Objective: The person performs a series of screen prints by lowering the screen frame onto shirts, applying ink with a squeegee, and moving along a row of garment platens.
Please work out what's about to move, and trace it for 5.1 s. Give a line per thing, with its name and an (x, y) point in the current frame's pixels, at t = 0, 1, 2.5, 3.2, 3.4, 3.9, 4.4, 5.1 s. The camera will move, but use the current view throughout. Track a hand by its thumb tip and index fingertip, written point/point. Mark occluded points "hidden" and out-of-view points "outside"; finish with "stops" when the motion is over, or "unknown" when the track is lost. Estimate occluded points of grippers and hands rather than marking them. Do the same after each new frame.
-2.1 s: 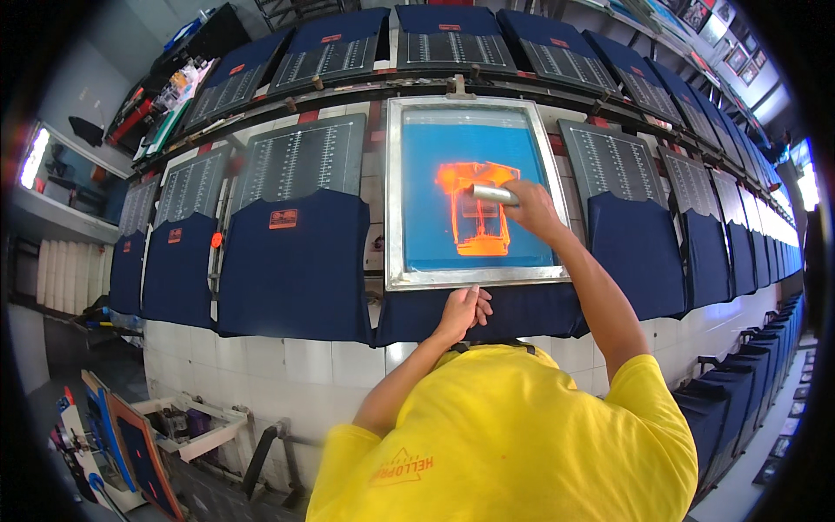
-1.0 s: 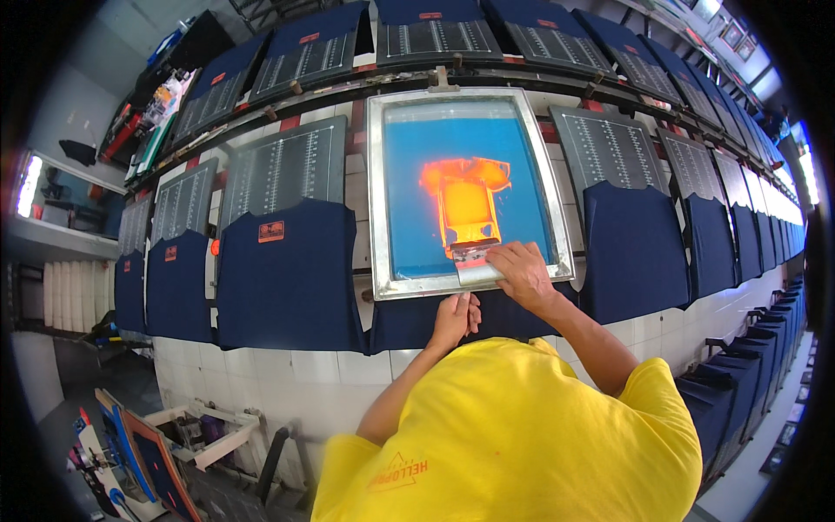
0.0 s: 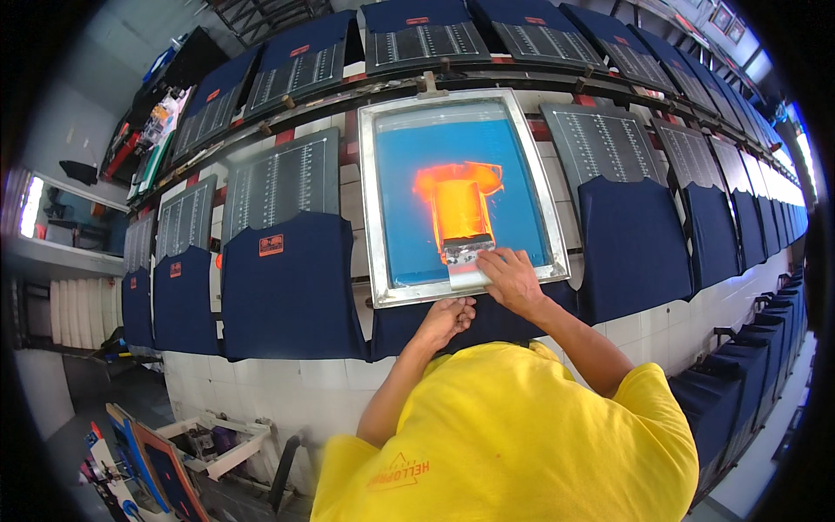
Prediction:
metal-handled squeegee: (470, 264) (469, 274) (461, 214) (465, 238) (461, 202) (463, 242) (460, 274) (634, 260)
left hand: (464, 298)/(472, 303) (383, 268)/(372, 255) (440, 221)/(446, 204) (448, 252)/(452, 235) (440, 202)/(445, 190) (445, 257)/(453, 237) (449, 303)/(452, 284) (377, 257)/(349, 246)
right hand: (491, 286)/(482, 263) (540, 229)/(554, 214) (476, 213)/(470, 206) (482, 239)/(477, 233) (477, 199)/(472, 193) (485, 244)/(478, 234) (474, 307)/(473, 275) (531, 231)/(547, 216)

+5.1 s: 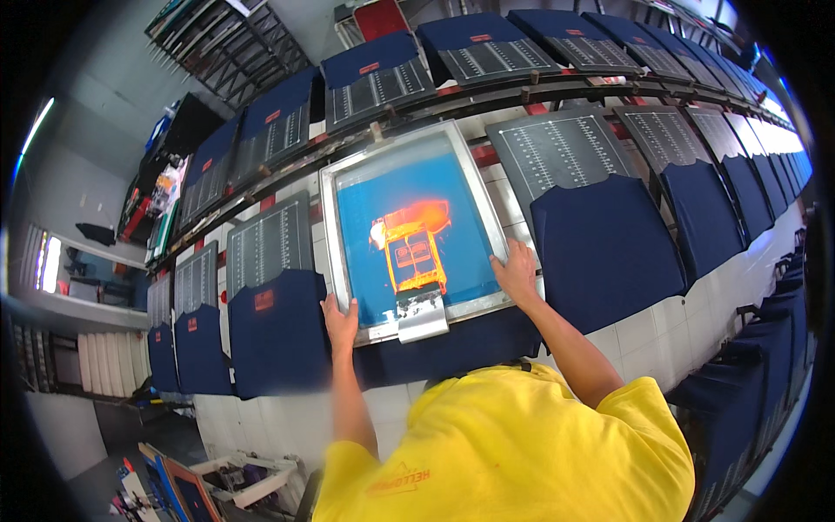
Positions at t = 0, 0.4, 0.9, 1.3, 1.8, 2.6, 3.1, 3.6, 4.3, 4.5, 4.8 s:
aluminum screen printing frame with blue mesh: (410, 227) (411, 232) (454, 229) (569, 203) (588, 201) (575, 189) (572, 190) (569, 190) (584, 188) stops
metal-handled squeegee: (421, 313) (421, 313) (421, 313) (421, 313) (421, 313) (421, 313) (421, 313) (421, 313) (607, 254) (609, 255) (612, 241)
left hand: (355, 302)/(331, 295) (351, 301)/(334, 293) (388, 307)/(371, 295) (518, 275)/(504, 259) (542, 261)/(520, 250) (527, 250)/(509, 238) (526, 250)/(506, 241) (530, 244)/(507, 238) (559, 286)/(552, 279) (589, 300)/(590, 298) (604, 285)/(608, 285)
right hand: (493, 259)/(509, 240) (496, 260)/(511, 239) (549, 250)/(559, 227) (645, 233)/(651, 215) (652, 230)/(659, 214) (642, 214)/(647, 198) (639, 215)/(643, 201) (638, 206)/(644, 195) (633, 267)/(624, 242) (635, 275)/(620, 252) (629, 253)/(622, 236)

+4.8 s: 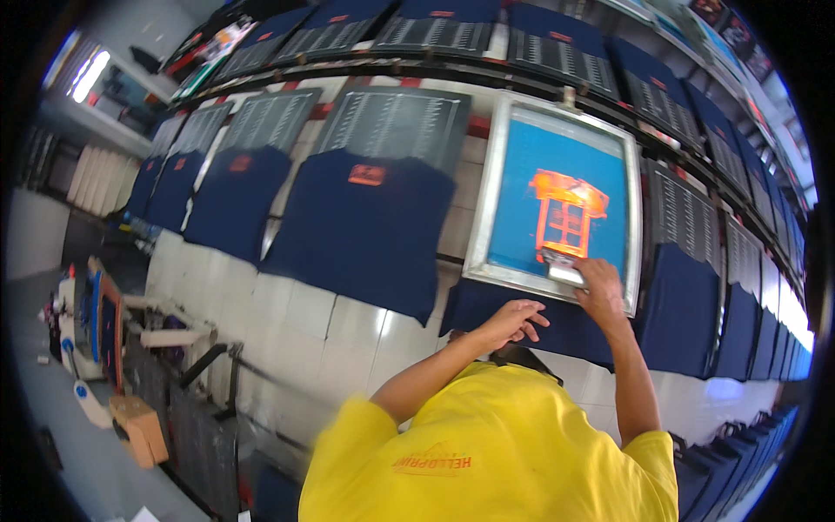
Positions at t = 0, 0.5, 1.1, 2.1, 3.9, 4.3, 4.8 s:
metal-handled squeegee: (568, 269) (580, 204) (565, 219) (566, 197) (540, 285) (549, 281) (554, 269)
left hand: (535, 304)/(542, 309) (536, 294)/(543, 308) (534, 298)/(540, 312) (531, 297)/(538, 311) (473, 239)/(459, 226) (523, 291)/(531, 268) (537, 280)/(550, 263)
right hand: (578, 290)/(578, 267) (587, 222)/(589, 205) (579, 232)/(577, 218) (581, 211)/(581, 197) (617, 266)/(628, 263) (562, 312)/(566, 279) (568, 291)/(570, 271)

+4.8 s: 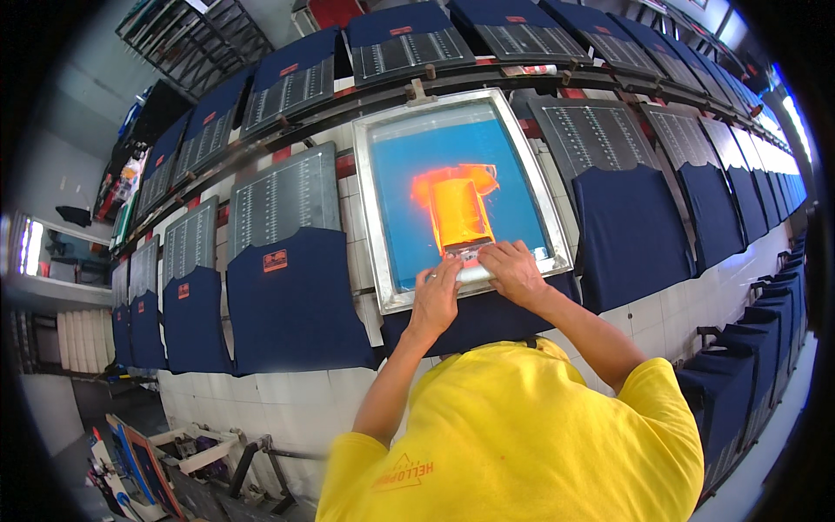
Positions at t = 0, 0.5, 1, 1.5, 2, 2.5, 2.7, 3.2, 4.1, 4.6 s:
aluminum screen printing frame with blue mesh: (457, 196) (457, 196) (457, 196) (457, 196) (457, 196) (457, 196) (457, 196) (453, 192) (448, 194) (550, 182)
metal-handled squeegee: (471, 264) (468, 268) (455, 203) (470, 260) (453, 195) (465, 260) (466, 274) (636, 238) stops
left hand: (455, 284)/(459, 263) (455, 289)/(457, 269) (438, 210)/(442, 193) (458, 287)/(461, 266) (433, 190)/(438, 186) (450, 280)/(455, 260) (452, 299)/(458, 279) (400, 276)/(385, 260) (370, 266)/(351, 251) (508, 257)/(490, 240)
right hand: (493, 278)/(483, 260) (493, 278)/(479, 260) (473, 201)/(463, 193) (490, 268)/(482, 256) (468, 193)/(465, 185) (485, 267)/(482, 256) (485, 295)/(479, 271) (520, 252)/(527, 227) (535, 230)/(549, 213) (628, 223)/(637, 207)

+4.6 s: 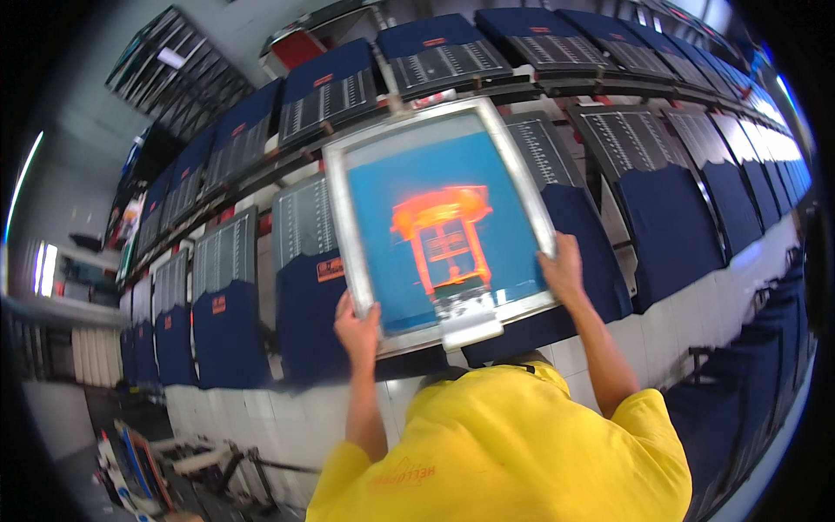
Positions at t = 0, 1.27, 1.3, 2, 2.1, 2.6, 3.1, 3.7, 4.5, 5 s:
aluminum screen printing frame with blue mesh: (440, 222) (509, 200) (510, 201) (507, 203) (506, 204) (506, 198) (510, 196) (511, 197) stops
metal-handled squeegee: (467, 316) (467, 316) (467, 316) (467, 316) (467, 316) (467, 316) (544, 272) (541, 249) (515, 187) (537, 252)
left hand: (374, 307)/(358, 291) (454, 267)/(438, 255) (454, 267)/(438, 256) (453, 269)/(439, 257) (454, 269)/(440, 258) (456, 265)/(431, 259) (465, 289)/(454, 276) (526, 294)/(540, 299) (525, 300)/(538, 310) (523, 302)/(536, 313)
right hand: (540, 255)/(552, 235) (594, 226)/(602, 210) (593, 226)/(602, 209) (591, 229)/(600, 213) (589, 230)/(598, 213) (596, 219)/(604, 199) (573, 281)/(563, 254) (560, 257)/(551, 241) (528, 193)/(520, 181) (557, 261)/(551, 245)

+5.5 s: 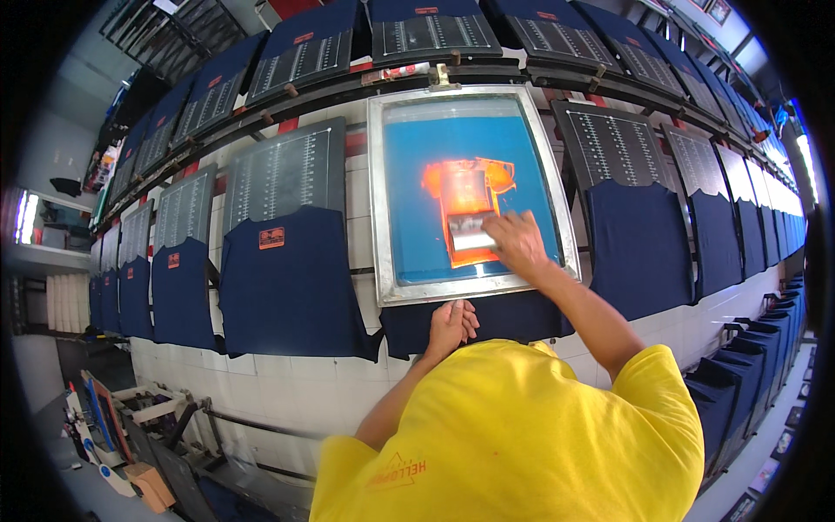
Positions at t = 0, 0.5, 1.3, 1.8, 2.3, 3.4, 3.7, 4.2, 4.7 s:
metal-handled squeegee: (475, 234) (480, 219) (475, 275) (475, 275) (475, 275) (475, 256) (467, 198) (477, 265) (478, 273)
left hand: (458, 298)/(471, 310) (456, 294)/(467, 305) (433, 301)/(444, 306) (392, 256)/(367, 239) (387, 256)/(365, 243) (457, 284)/(466, 262) (447, 208)/(453, 189) (461, 290)/(469, 268) (458, 301)/(469, 277)
right hand: (494, 245)/(488, 230) (498, 230)/(491, 212) (524, 259)/(535, 234) (548, 236)/(563, 224) (550, 239)/(570, 219) (498, 274)/(485, 256) (487, 203)/(473, 187) (501, 281)/(490, 261) (500, 285)/(489, 267)

